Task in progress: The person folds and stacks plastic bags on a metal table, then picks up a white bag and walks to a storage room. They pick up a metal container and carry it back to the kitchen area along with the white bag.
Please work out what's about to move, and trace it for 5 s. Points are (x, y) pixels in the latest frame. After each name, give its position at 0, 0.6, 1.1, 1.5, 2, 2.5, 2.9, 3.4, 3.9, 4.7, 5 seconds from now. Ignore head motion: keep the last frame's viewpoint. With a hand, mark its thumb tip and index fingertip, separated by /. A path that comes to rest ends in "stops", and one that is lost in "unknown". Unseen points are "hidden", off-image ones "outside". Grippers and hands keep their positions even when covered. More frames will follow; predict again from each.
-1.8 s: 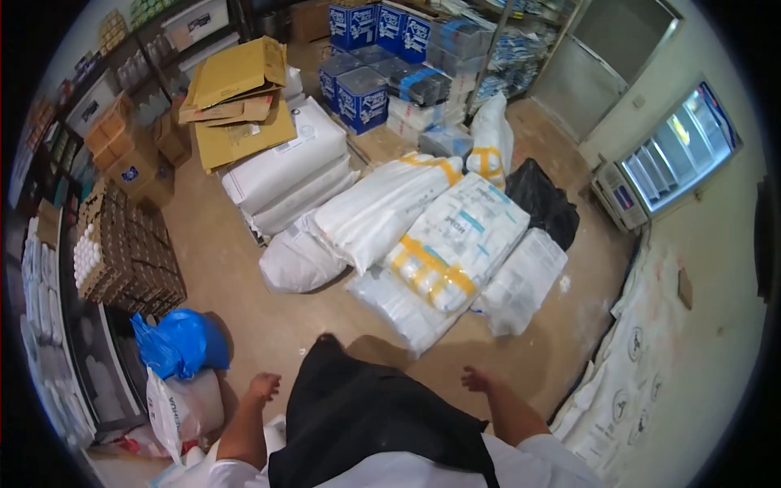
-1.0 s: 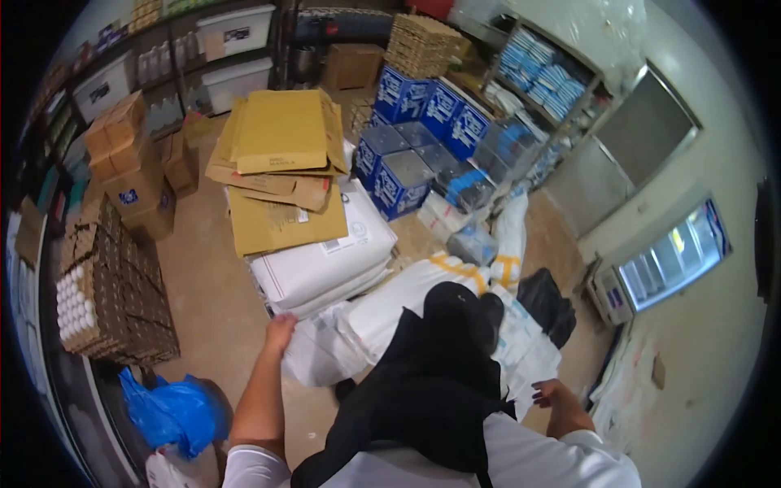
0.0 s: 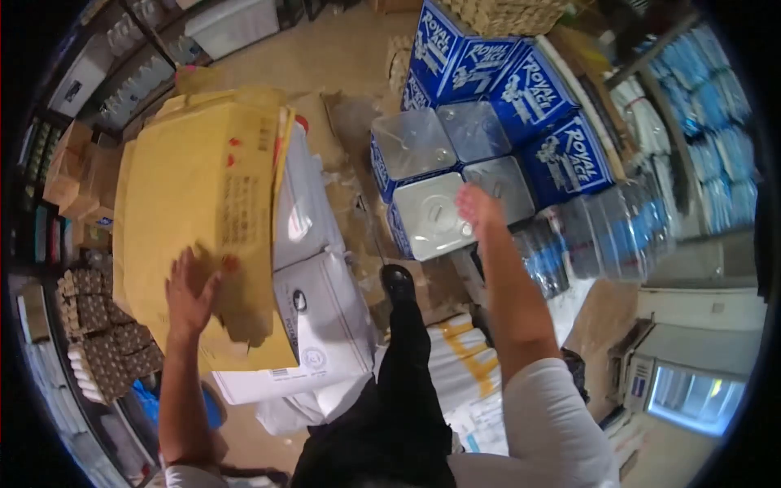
blue and silver Royal Ace metal tin: (432, 217) (432, 217) (436, 218) (440, 227) (433, 220) (414, 264) (337, 351) (283, 439) (281, 438) (283, 443) (291, 395)
left hand: (214, 279)/(183, 250) (220, 261)/(202, 246) (223, 264)/(205, 249) (223, 260)/(204, 248) (226, 266)/(203, 254) (351, 391)/(355, 381) (348, 417)/(379, 389) (311, 472)/(324, 441) (300, 480)/(315, 450) outside outside
right hand: (462, 194)/(458, 195) (431, 224)/(436, 232) (428, 208)/(434, 218) (438, 222)/(440, 227) (435, 214)/(439, 219) (433, 261)/(439, 258) (368, 364)/(366, 359) (273, 457)/(273, 453) (258, 446)/(268, 444) (242, 439)/(258, 448) (254, 400)/(278, 391)

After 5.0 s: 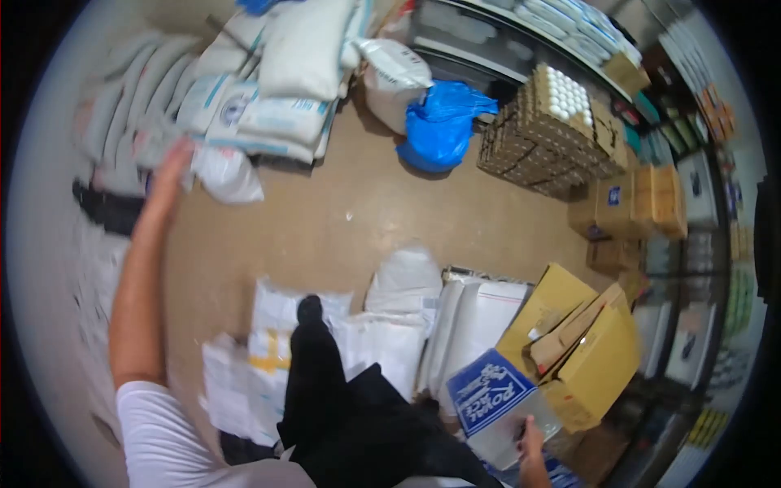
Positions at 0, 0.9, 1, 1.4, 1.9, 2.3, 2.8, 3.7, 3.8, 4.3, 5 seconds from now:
blue and silver Royal Ace metal tin: (500, 407) (516, 404) (521, 403) (520, 417) (531, 423) (536, 416) (540, 420) (410, 248) (388, 218) (319, 161) (199, 194)
left hand: (191, 168)/(198, 154) (357, 143)/(363, 144) (388, 134)/(391, 133) (521, 361)/(535, 371) (519, 404)/(528, 414) (525, 401)/(534, 415) (537, 375)/(549, 396) (518, 204)/(517, 201) (521, 217)/(521, 217) (421, 298)/(424, 302) (193, 406)/(200, 412)
right hand: (530, 414)/(521, 422) (529, 418)/(516, 438) (530, 418)/(516, 438) (525, 422)/(520, 435) (522, 445)/(506, 448) (524, 439)/(519, 437) (519, 453)/(519, 447) (416, 239)/(412, 233) (393, 212)/(389, 207) (324, 155)/(330, 149) (204, 176)/(208, 176)

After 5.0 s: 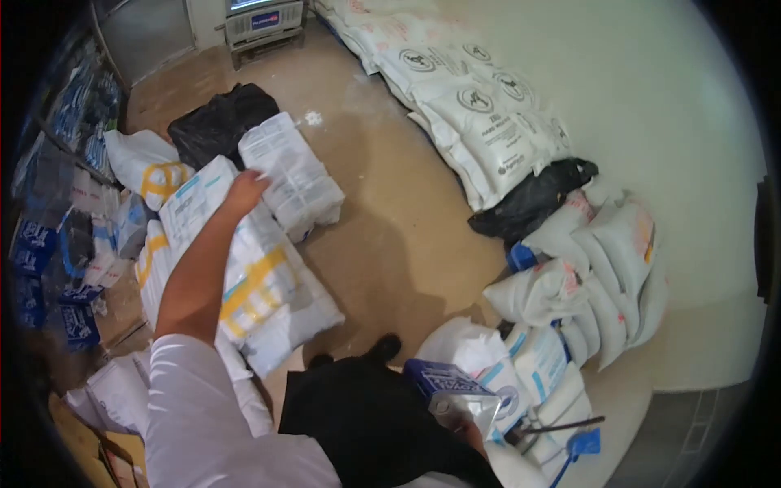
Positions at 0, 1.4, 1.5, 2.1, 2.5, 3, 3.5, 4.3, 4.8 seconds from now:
blue and silver Royal Ace metal tin: (454, 395) (411, 67) (389, 51) (294, 16) (240, 17) (180, 28) (159, 28) (158, 26) (167, 22)
aluminium-framed screen door: (144, 34) (144, 34) (144, 34) (144, 34) (144, 34) (144, 34) (144, 34) (156, 8) (133, 25)
left hand: (266, 186)/(259, 179) (237, 138)/(234, 146) (240, 142)/(244, 151) (204, 43)/(199, 54) (211, 88)/(214, 94) (108, 46)/(103, 56) (126, 87)/(128, 91) outside outside
right hand: (461, 417)/(458, 422) (421, 70)/(423, 74) (400, 53)/(402, 55) (298, 16)/(302, 16) (245, 15)/(248, 17) (185, 25)/(190, 25) (155, 31)/(161, 32) (154, 28)/(157, 30) (163, 24)/(164, 26)

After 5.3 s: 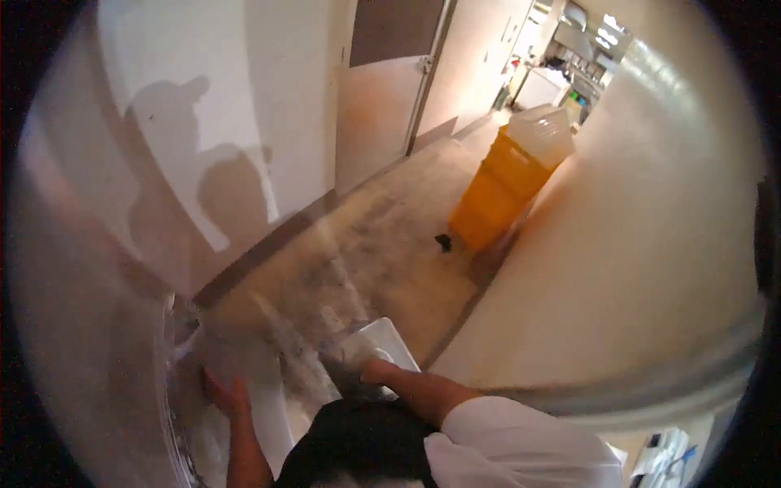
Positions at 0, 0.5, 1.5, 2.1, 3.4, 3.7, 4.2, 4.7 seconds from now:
blue and silver Royal Ace metal tin: (370, 360) (376, 262) (424, 131) (467, 120) (517, 114) (520, 116) (524, 129) (536, 118)
aluminium-framed screen door: (183, 390) (200, 423) hidden hidden hidden hidden hidden hidden
left hand: (233, 371)/(204, 365) (245, 347)/(223, 351) (350, 157)/(346, 160) (400, 116)/(399, 120) (465, 104)/(463, 106) (485, 97)/(483, 99) (485, 105)/(482, 105) (529, 89)/(528, 89)
right hand: (360, 376)/(359, 368) (374, 268)/(377, 270) (420, 134)/(420, 137) (464, 120)/(464, 124) (515, 112)/(515, 116) (519, 115)/(519, 118) (523, 128)/(523, 130) (536, 118)/(536, 119)

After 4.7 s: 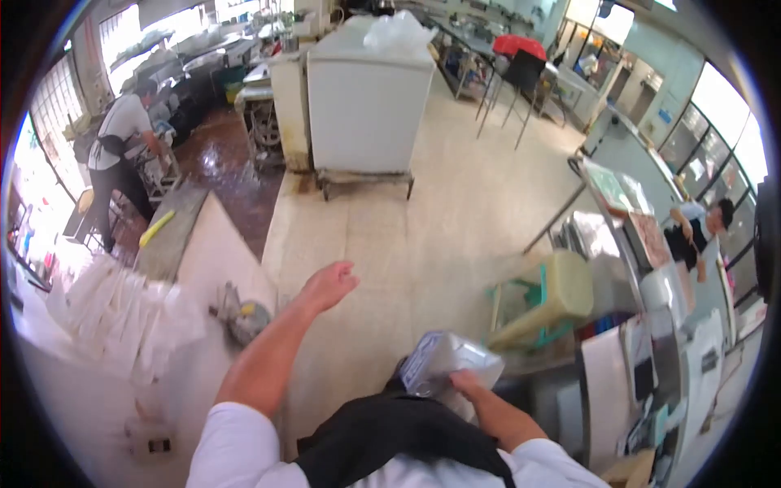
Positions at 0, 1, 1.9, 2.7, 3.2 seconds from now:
blue and silver Royal Ace metal tin: (450, 367) (446, 228) (441, 214) (331, 169) (296, 164)
white plastic bag: (398, 35) (398, 35) (296, 33) (211, 115) (209, 151)
left hand: (350, 283)/(343, 271) (397, 25)/(405, 5) outside/(280, 4) (204, 79)/(206, 80) (197, 134)/(200, 136)
right hand: (450, 380)/(451, 382) (446, 235)/(446, 235) (439, 219)/(439, 220) (337, 167)/(338, 168) (296, 165)/(297, 164)

